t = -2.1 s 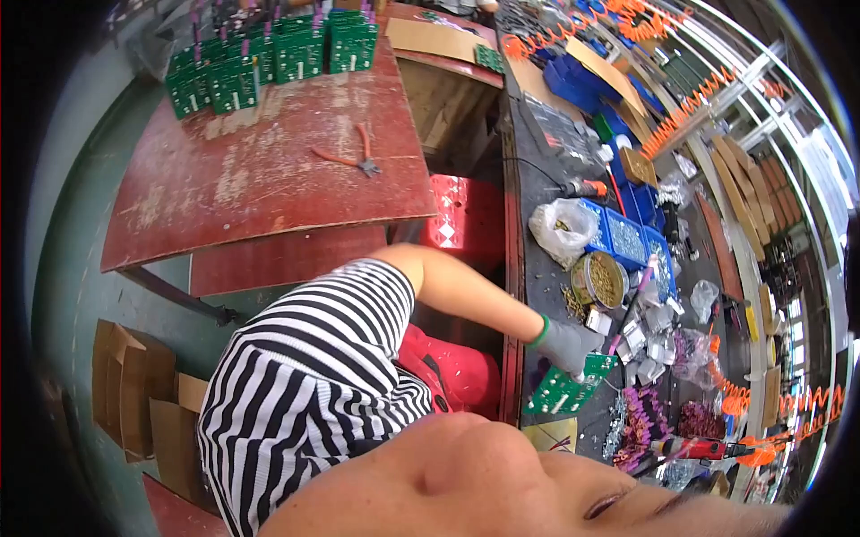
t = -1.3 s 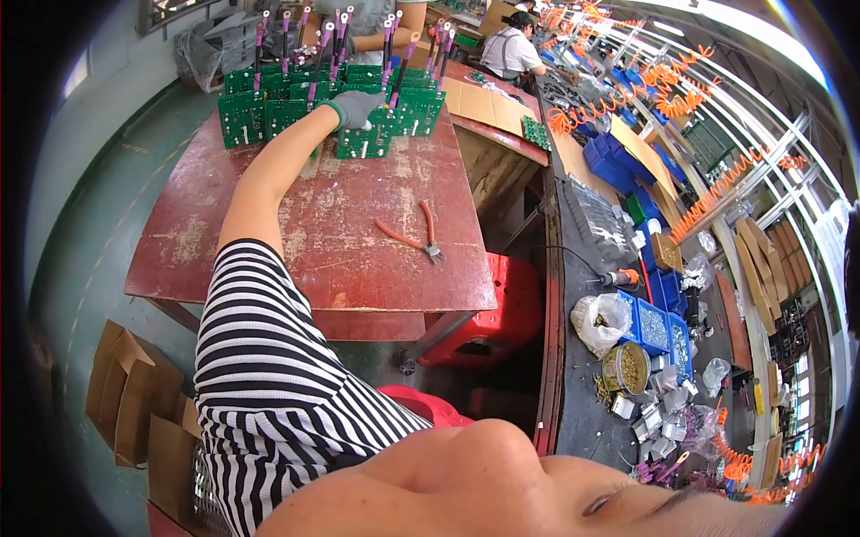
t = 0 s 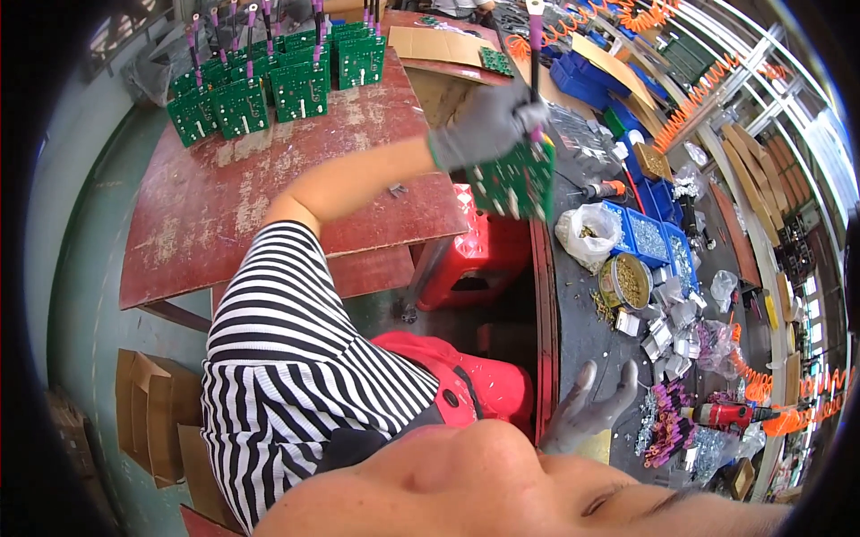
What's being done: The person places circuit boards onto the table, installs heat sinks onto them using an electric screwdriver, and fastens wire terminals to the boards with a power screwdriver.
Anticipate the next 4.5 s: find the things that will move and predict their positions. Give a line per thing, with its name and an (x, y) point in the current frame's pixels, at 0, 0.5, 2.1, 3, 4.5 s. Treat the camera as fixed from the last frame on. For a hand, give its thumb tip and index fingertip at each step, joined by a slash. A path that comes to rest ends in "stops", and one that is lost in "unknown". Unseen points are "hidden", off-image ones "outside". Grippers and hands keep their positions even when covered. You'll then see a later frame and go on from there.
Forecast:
green circuit board with purple-tipped cables: (515, 180) (374, 88) hidden hidden (314, 63)
left hand: (544, 111)/(539, 113) (402, 38)/(393, 37) outside outside outside

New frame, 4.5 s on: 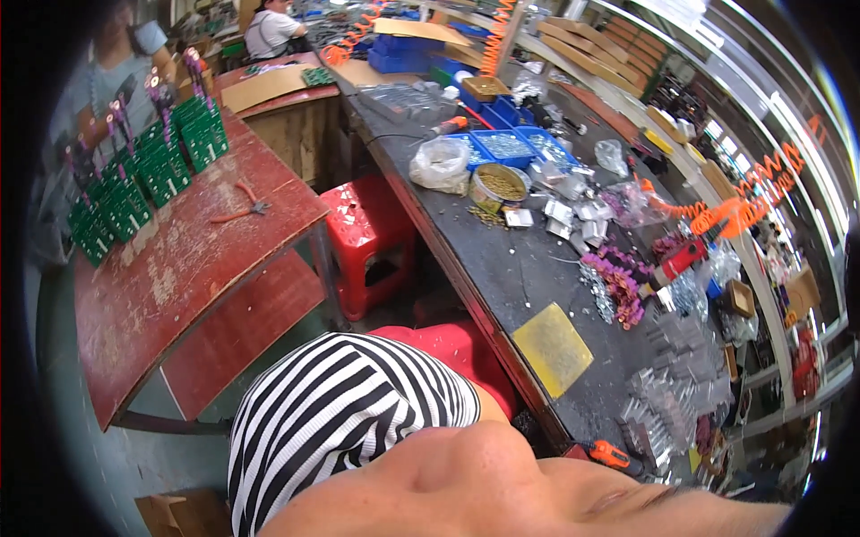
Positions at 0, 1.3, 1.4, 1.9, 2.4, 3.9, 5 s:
green circuit board with copper coil: hidden (526, 305) (526, 308) (554, 300) (552, 300) (560, 291) (560, 291)
green circuit board with copper coil: hidden (576, 452) (589, 407) (592, 376) stops
left hand: (671, 430)/(679, 421) (520, 282)/(516, 270) (526, 285)/(520, 272) (542, 286)/(543, 271) (541, 290)/(540, 276) (595, 226)/(594, 213) (604, 349)/(604, 341)
right hand: (574, 431)/(594, 427) (571, 467)/(589, 456) (580, 419)/(597, 405) (579, 382)/(594, 371) (568, 378)/(583, 367) (554, 342)/(580, 329) (638, 467)/(650, 482)

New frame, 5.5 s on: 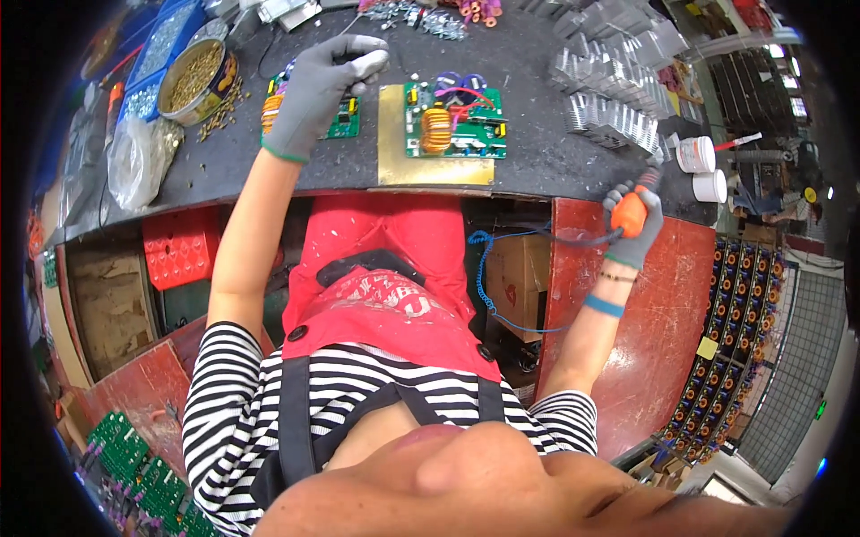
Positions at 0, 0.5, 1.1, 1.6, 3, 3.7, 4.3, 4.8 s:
orange and gray electric screwdriver: (636, 204) (433, 270) (438, 247) (402, 179) hidden (345, 215) (345, 232) (382, 224)
screw with small metal clamp: (380, 48) (349, 129) (350, 131) hidden hidden hidden hidden hidden
left hand: (380, 64)/(384, 56) (330, 136)/(341, 112) (340, 139)/(354, 119) (317, 131)/(326, 111) (223, 150)/(211, 136) (284, 70)/(294, 82) (291, 93)/(301, 99) (307, 70)/(315, 44)
right hand: (644, 194)/(632, 184) (445, 322)/(439, 280) (453, 306)/(454, 261) (400, 236)/(377, 193) (325, 237)/(296, 197) (345, 265)/(340, 224) (350, 292)/(332, 242) (369, 274)/(363, 219)

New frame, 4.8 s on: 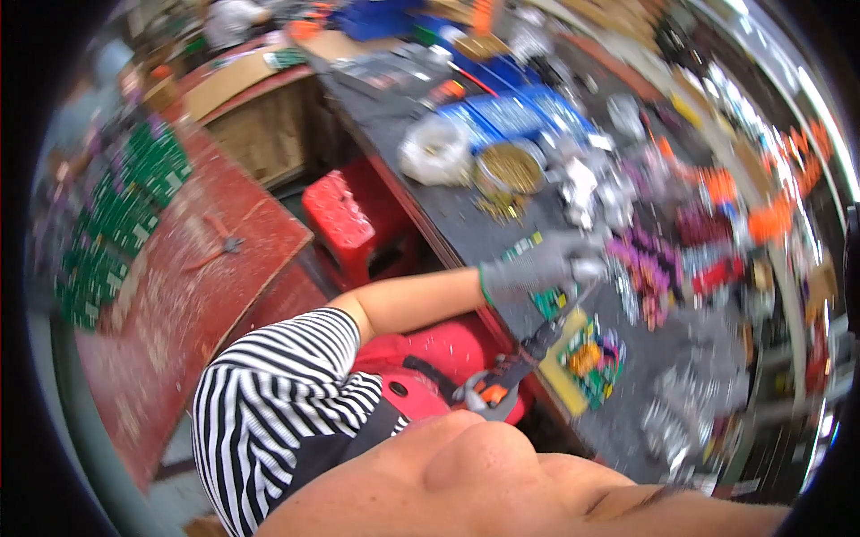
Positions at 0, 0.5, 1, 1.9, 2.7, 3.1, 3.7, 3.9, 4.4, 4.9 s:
green circuit board with copper coil: (593, 360) (595, 359) (584, 339) (571, 340) stops
orange and gray electric screwdriver: (511, 373) (549, 451) (540, 438) (559, 448) (558, 438) (549, 442) (547, 449) (545, 453) (540, 454) (536, 454)
finned aluminum heat sink: hidden hidden hidden hidden hidden hidden (666, 329) (668, 336) (626, 357) (614, 351)
screw with small metal clamp: hidden (656, 397) (635, 377) (652, 408) (643, 390) (636, 393) (642, 401) (646, 404) (644, 401) (642, 398)
left hand: (590, 264)/(596, 253) (565, 364)/(603, 335) (562, 339)/(590, 325) (681, 337)/(688, 323) (667, 279)/(684, 267) (663, 283)/(680, 268) (652, 344)/(670, 316) (676, 330)/(668, 327) (630, 347)/(627, 346) (608, 350)/(627, 342)
right hand: (465, 390)/(497, 359) (512, 450)/(547, 437) (502, 443)/(528, 434) (523, 448)/(555, 438) (524, 440)/(547, 436) (516, 442)/(538, 438) (509, 450)/(536, 445) (505, 455)/(541, 443) (502, 456)/(535, 443) (497, 455)/(528, 444)

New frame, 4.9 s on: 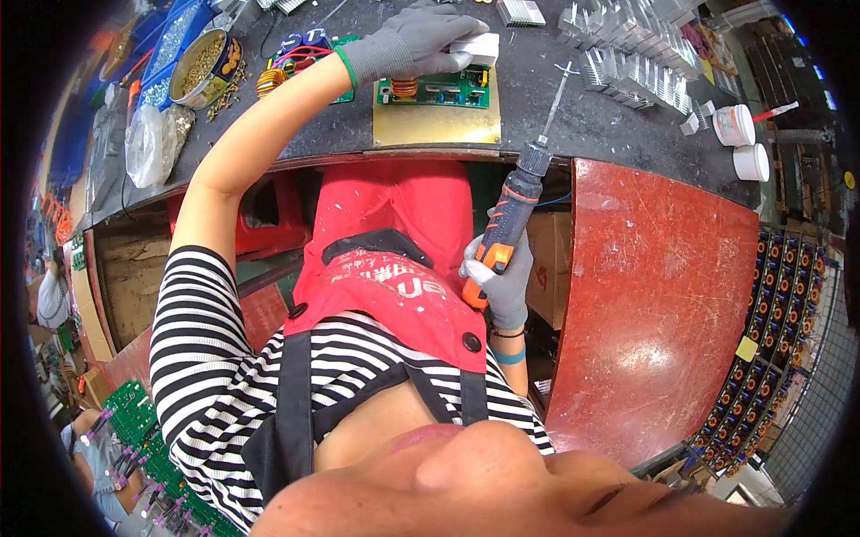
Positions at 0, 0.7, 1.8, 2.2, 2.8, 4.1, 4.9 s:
orange and gray electric screwdriver: (507, 224) (488, 224) (468, 223) (466, 221) (464, 216) (460, 207) (459, 205)
screw with small metal clamp: (567, 70) (522, 70) hidden hidden hidden hidden hidden
right hand: (466, 263)/(489, 221) (451, 273)/(469, 235) (441, 274)/(453, 233) (441, 271)/(451, 234) (446, 263)/(448, 217) (440, 254)/(445, 218) (430, 251)/(458, 214)

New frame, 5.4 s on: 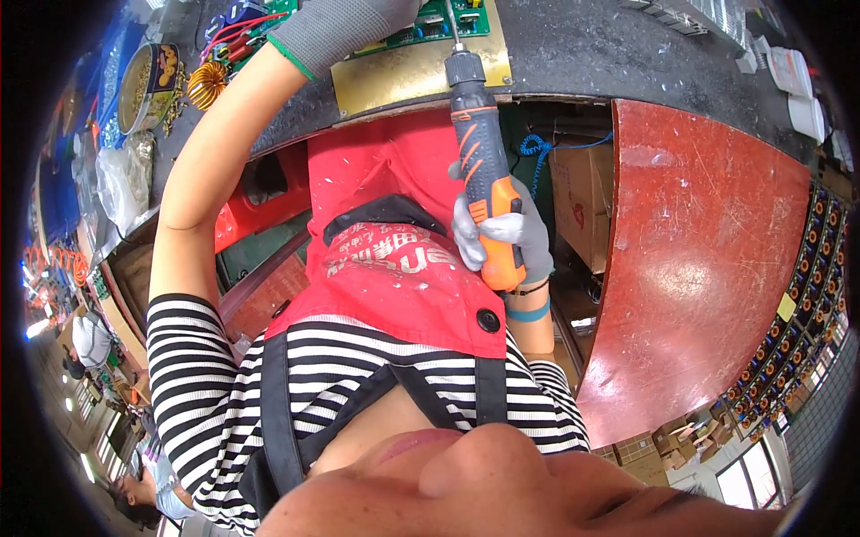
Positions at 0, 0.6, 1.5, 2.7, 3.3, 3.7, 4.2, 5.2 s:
orange and gray electric screwdriver: (484, 164) (481, 164) (504, 115) (421, 180) (519, 176) (567, 186) (567, 190) (457, 162)
finned aluminum heat sink: hidden outside outside outside outside outside outside (213, 67)
screw with small metal clamp: hidden hidden hidden (256, 67) outside outside outside outside
left hand: outside outside outside (233, 64)/(271, 51) outside outside outside (220, 94)/(217, 46)
right hand: (480, 226)/(454, 172) (505, 214)/(448, 169) (461, 196)/(413, 156) (429, 266)/(431, 186) (477, 234)/(499, 176) (521, 234)/(547, 177) (521, 232)/(549, 179) (437, 228)/(440, 159)

